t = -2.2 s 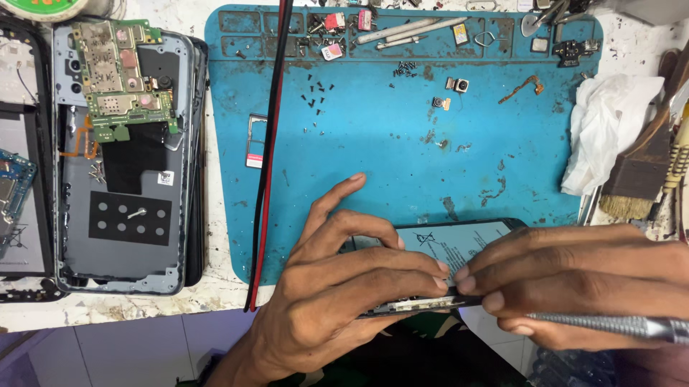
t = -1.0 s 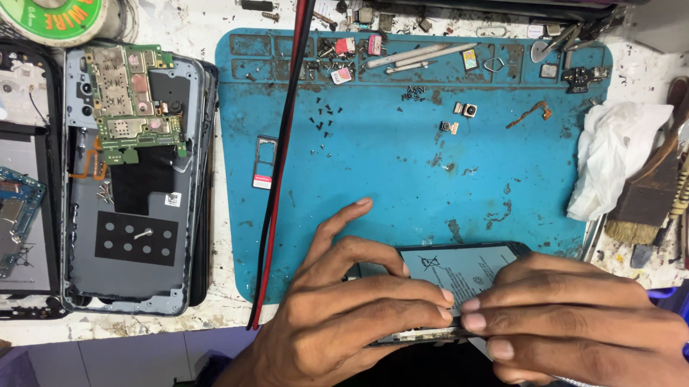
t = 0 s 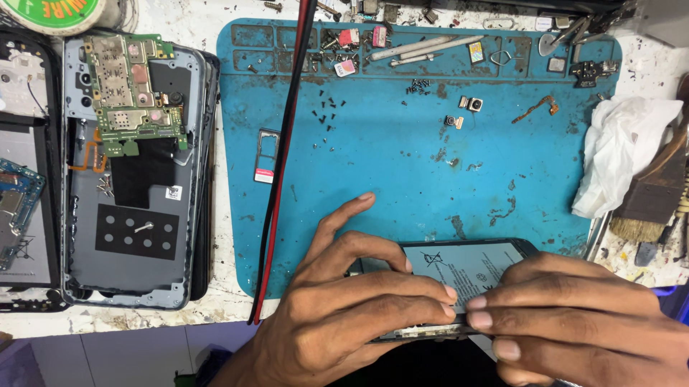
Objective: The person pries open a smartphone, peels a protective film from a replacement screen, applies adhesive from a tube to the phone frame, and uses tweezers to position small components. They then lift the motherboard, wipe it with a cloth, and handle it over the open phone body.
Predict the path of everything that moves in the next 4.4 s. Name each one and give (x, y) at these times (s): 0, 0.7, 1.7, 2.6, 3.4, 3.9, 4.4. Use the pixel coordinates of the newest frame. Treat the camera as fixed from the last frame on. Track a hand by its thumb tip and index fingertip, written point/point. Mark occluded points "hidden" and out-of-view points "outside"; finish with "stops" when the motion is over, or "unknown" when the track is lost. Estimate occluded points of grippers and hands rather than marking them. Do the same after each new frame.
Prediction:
right hand: (487, 363)/(493, 340) (488, 362)/(500, 336) (483, 373)/(485, 338) (478, 371)/(476, 341) (479, 369)/(481, 335) (488, 371)/(489, 343) (482, 359)/(493, 331)

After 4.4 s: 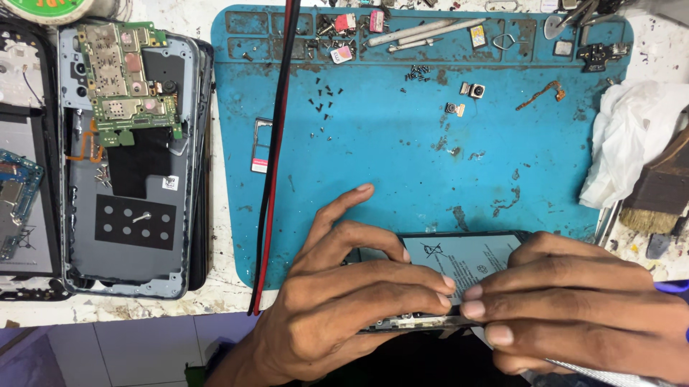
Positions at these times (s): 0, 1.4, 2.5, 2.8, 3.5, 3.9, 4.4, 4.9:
silver metal craft knife: (576, 370) (570, 380) (572, 386) (562, 382) outside (562, 385) (568, 368) outside
left hand: (434, 328)/(437, 298) (435, 331)/(433, 302) (431, 337)/(436, 304) (430, 340)/(434, 304) (430, 346)/(434, 305) (424, 345)/(426, 302) (426, 350)/(420, 293) (427, 351)/(423, 294)
right hand: (478, 349)/(489, 321) (482, 362)/(486, 335) (485, 374)/(480, 336) (483, 369)/(482, 338) (472, 367)/(473, 339) (475, 366)/(467, 338) (481, 364)/(463, 327) (463, 361)/(454, 336)

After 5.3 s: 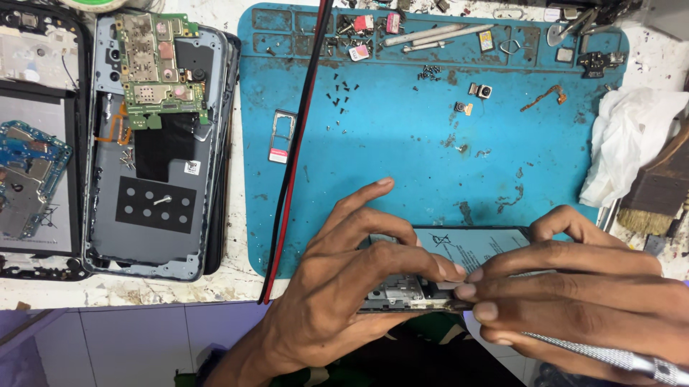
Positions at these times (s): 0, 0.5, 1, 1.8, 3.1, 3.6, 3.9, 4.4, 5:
silver metal craft knife: (581, 348) (583, 336) (570, 345) (558, 361) (517, 315) (541, 357) (545, 350) (553, 338) (562, 324)
left hand: (437, 331)/(436, 266) (442, 323)/(437, 266) (442, 322)/(433, 267) (438, 323)/(433, 266) (445, 325)/(438, 269) (437, 324)/(442, 270) (439, 324)/(450, 273) (443, 318)/(444, 278) (444, 323)/(430, 284)
right hand: (492, 334)/(476, 302) (492, 333)/(481, 305) (484, 340)/(475, 303) (477, 340)/(477, 307) (457, 313)/(484, 312) (487, 319)/(515, 357) outside/(542, 386) (536, 360)/(535, 339) (507, 364)/(499, 338)

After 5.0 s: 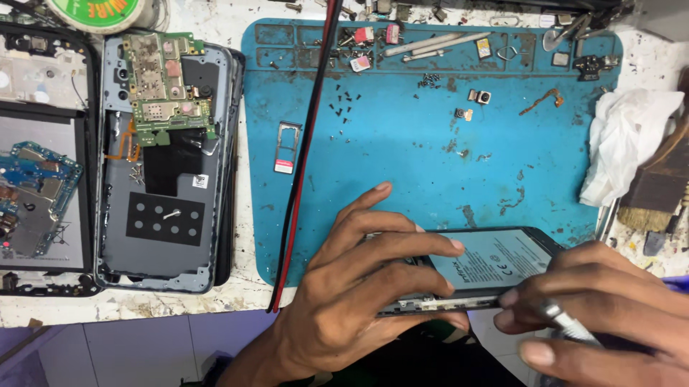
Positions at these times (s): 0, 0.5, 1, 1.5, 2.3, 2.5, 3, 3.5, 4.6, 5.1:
opened smartphone with Infinix battery: (469, 269) (467, 278) (471, 277) (480, 280) (459, 289) (460, 290) (482, 281) (476, 271) (462, 262) (462, 262)
silver metal craft knife: (571, 326) (522, 333) (537, 328) (550, 325) (481, 330) (510, 324) outside (607, 362) (569, 334) (565, 329)
left hand: (455, 328)/(441, 291) (452, 336)/(436, 255) (456, 336)/(442, 285) (462, 338)/(449, 293) (430, 346)/(430, 274) (433, 346)/(432, 284) (459, 347)/(444, 303) (462, 323)/(453, 288) (454, 308)/(449, 275) (451, 311)/(447, 279)
right hand: (518, 366)/(510, 341) (449, 320)/(485, 321) (544, 378)/(560, 342) (531, 382)/(491, 330) (493, 358)/(440, 314) (483, 363)/(471, 320) outside (527, 359)/(522, 330) (501, 336)/(494, 293) (507, 339)/(496, 295)

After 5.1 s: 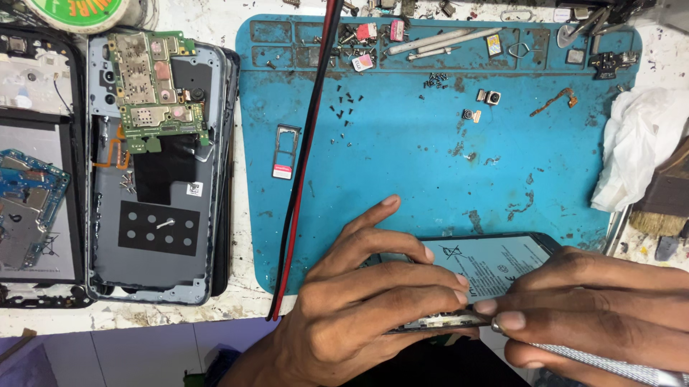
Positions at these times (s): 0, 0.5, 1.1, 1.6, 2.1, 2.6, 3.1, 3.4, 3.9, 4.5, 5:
opened smartphone with Infinix battery: (470, 281) (471, 280) (475, 283) (471, 279) (470, 280) (468, 279) (469, 280) (469, 281) (470, 283) (493, 279) (500, 276)
silver metal craft knife: (581, 357) (580, 363) (579, 369) (566, 368) (572, 369) (557, 370) (551, 381) (567, 374) (567, 373) (566, 354) (566, 346)
left hand: (459, 334)/(455, 299) (455, 328)/(456, 298) (466, 337)/(457, 297) (461, 332)/(457, 294) (453, 331)/(455, 295) (452, 331)/(452, 297) (458, 332)/(455, 296) (461, 335)/(456, 299) (458, 339)/(457, 302) (464, 319)/(462, 293) (474, 322)/(470, 292)
right hand: (517, 362)/(507, 318) (504, 358)/(504, 321) (506, 364)/(502, 323) (497, 360)/(500, 321) (499, 361)/(503, 323) (487, 359)/(490, 321) (480, 364)/(484, 331) (498, 373)/(492, 330) (498, 377)/(484, 330) outside (511, 346)/(537, 328)

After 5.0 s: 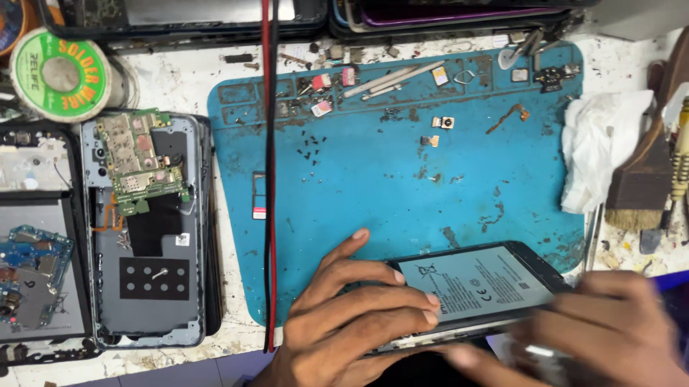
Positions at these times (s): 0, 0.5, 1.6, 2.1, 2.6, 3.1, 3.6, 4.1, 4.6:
opened smartphone with Infinix battery: (452, 296) (463, 304) (534, 379) (472, 331) (443, 322) (424, 295) (450, 313) (484, 294) outside
silver metal craft knife: (544, 353) (538, 358) outside outside (668, 147) (633, 132) stops
left hand: (433, 341)/(425, 314) (447, 351)/(435, 323) outside/(442, 289) (457, 357)/(442, 276) (447, 366)/(391, 258) (463, 351)/(407, 272) outside/(294, 281) (438, 338)/(373, 217) outside
right hand: (499, 356)/(521, 336) (510, 356)/(470, 345) outside outside (688, 190)/outside outside/(641, 301) (528, 361)/(532, 251) (617, 378)/(622, 286) outside

